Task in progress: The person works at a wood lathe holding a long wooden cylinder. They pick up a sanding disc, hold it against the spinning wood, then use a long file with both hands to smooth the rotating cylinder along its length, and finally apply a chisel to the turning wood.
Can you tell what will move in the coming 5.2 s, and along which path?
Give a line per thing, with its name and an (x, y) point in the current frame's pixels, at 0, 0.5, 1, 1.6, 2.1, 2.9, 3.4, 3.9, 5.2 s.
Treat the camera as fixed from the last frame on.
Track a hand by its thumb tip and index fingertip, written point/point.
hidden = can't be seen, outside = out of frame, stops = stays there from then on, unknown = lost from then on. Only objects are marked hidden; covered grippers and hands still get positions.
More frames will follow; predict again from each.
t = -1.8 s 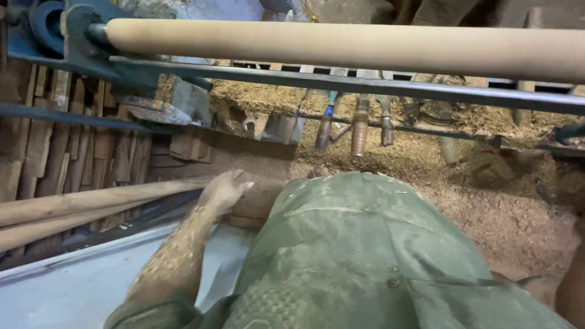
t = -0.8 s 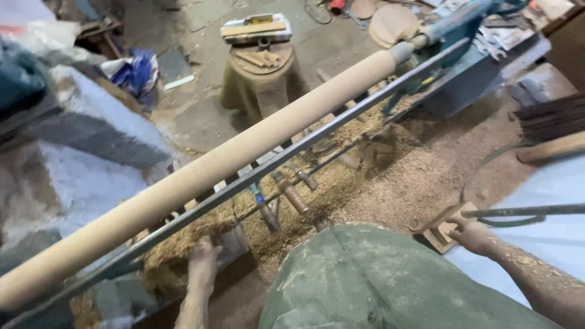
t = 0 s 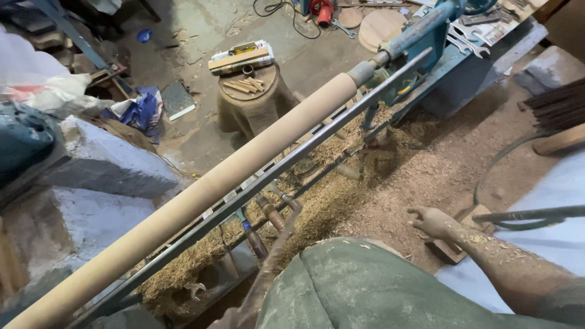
long pointed metal file: (268, 271) (318, 196) (398, 183) (378, 210) (333, 198) (343, 209) (343, 202) (393, 181) (368, 170)
left hand: (244, 312)/(237, 308) (288, 252)/(278, 244) (316, 243)/(308, 227) (251, 278)/(241, 254) (243, 292)/(231, 274) (252, 303)/(241, 286) (317, 200)/(318, 191) (356, 123)/(375, 139) (353, 109)/(362, 123)
right hand: (407, 222)/(406, 208) (355, 218)/(348, 204) (364, 202)/(356, 207) (395, 229)/(397, 227) (365, 221)/(369, 219) (377, 232)/(384, 229) (368, 233)/(372, 235) (418, 229)/(421, 240) (376, 209)/(376, 217)

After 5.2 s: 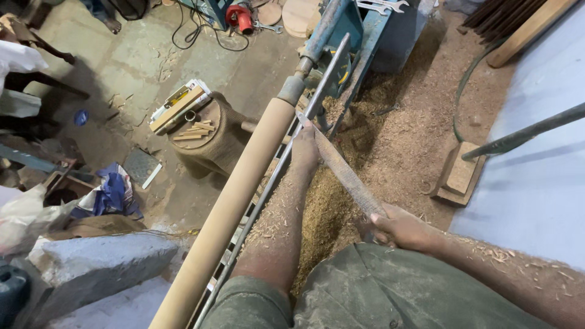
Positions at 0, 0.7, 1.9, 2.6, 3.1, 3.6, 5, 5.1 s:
left hand: (306, 122)/(321, 130) (306, 129)/(310, 122) (306, 127)/(309, 122) (305, 128)/(312, 123) (305, 128)/(311, 121) (300, 123)/(312, 121) (298, 131)/(307, 126) (299, 131)/(308, 125)
right hand: (370, 216)/(374, 224) (378, 216)/(384, 232) (376, 214)/(381, 227) (373, 213)/(379, 228) (376, 216)/(384, 229) (376, 211)/(387, 226) (370, 225)/(378, 238) (368, 226)/(376, 239)

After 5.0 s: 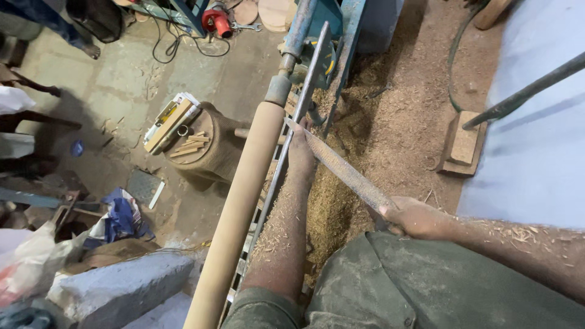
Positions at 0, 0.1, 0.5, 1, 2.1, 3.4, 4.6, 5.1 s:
long pointed metal file: (344, 171) (342, 171) (339, 154) (352, 167) (346, 167) (347, 173) (347, 174) (343, 176)
left hand: (294, 127)/(302, 119) (295, 126)/(303, 119) (328, 173)/(341, 174) (309, 124)/(319, 114) (292, 117)/(312, 115) (293, 120)/(311, 112) (293, 120)/(311, 114) (292, 120)/(309, 117)
right hand: (382, 210)/(393, 222) (381, 211)/(391, 223) (367, 194)/(370, 202) (393, 204)/(401, 219) (381, 203)/(384, 218) (382, 206)/(392, 224) (383, 209)/(393, 225) (376, 212)/(386, 229)

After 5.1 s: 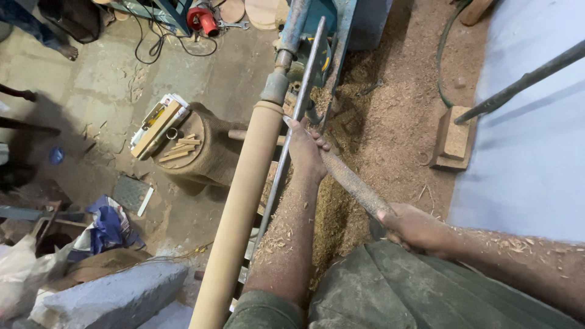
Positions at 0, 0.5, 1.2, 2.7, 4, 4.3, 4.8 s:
long pointed metal file: (345, 177) (345, 169) (347, 169) (353, 170) stops
right hand: (379, 212)/(391, 229) (381, 204)/(392, 222) (382, 204)/(387, 219) (389, 203)/(397, 218) (387, 200)/(391, 213) (388, 195)/(399, 211) (394, 200)/(399, 214)

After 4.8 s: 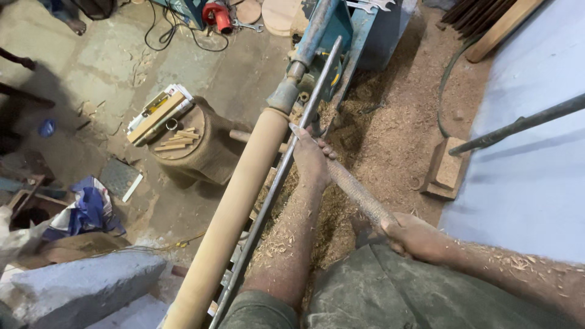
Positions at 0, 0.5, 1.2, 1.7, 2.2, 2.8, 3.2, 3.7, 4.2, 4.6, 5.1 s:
long pointed metal file: (346, 183) (345, 181) (347, 181) (348, 180) (350, 177) (354, 180) (352, 181) (353, 176) (352, 177) (351, 173) (356, 175)
right hand: (383, 222)/(386, 236) (383, 222)/(381, 233) (382, 220)/(382, 232) (382, 217)/(390, 231) (386, 214)/(395, 227) (389, 213)/(397, 228) (387, 212)/(399, 228) (390, 209)/(399, 221) (389, 212)/(404, 225) (386, 206)/(401, 220) (392, 202)/(405, 218)

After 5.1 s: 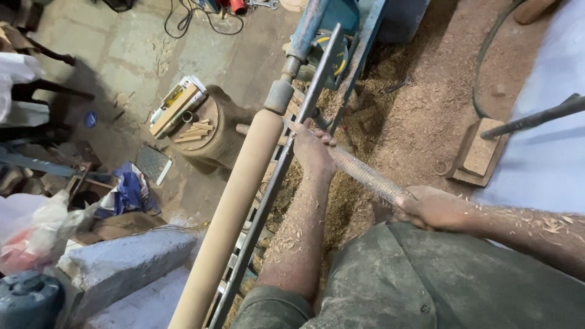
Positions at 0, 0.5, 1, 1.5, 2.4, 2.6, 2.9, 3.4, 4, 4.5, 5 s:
right hand: (395, 198)/(410, 215) (403, 191)/(424, 207) (407, 201)/(426, 216) (403, 205)/(418, 217) (393, 209)/(405, 224) (395, 206)/(407, 220) (392, 204)/(404, 217) (397, 200)/(413, 214) (401, 198)/(413, 211) (396, 201)/(406, 213) (403, 194)/(422, 210)

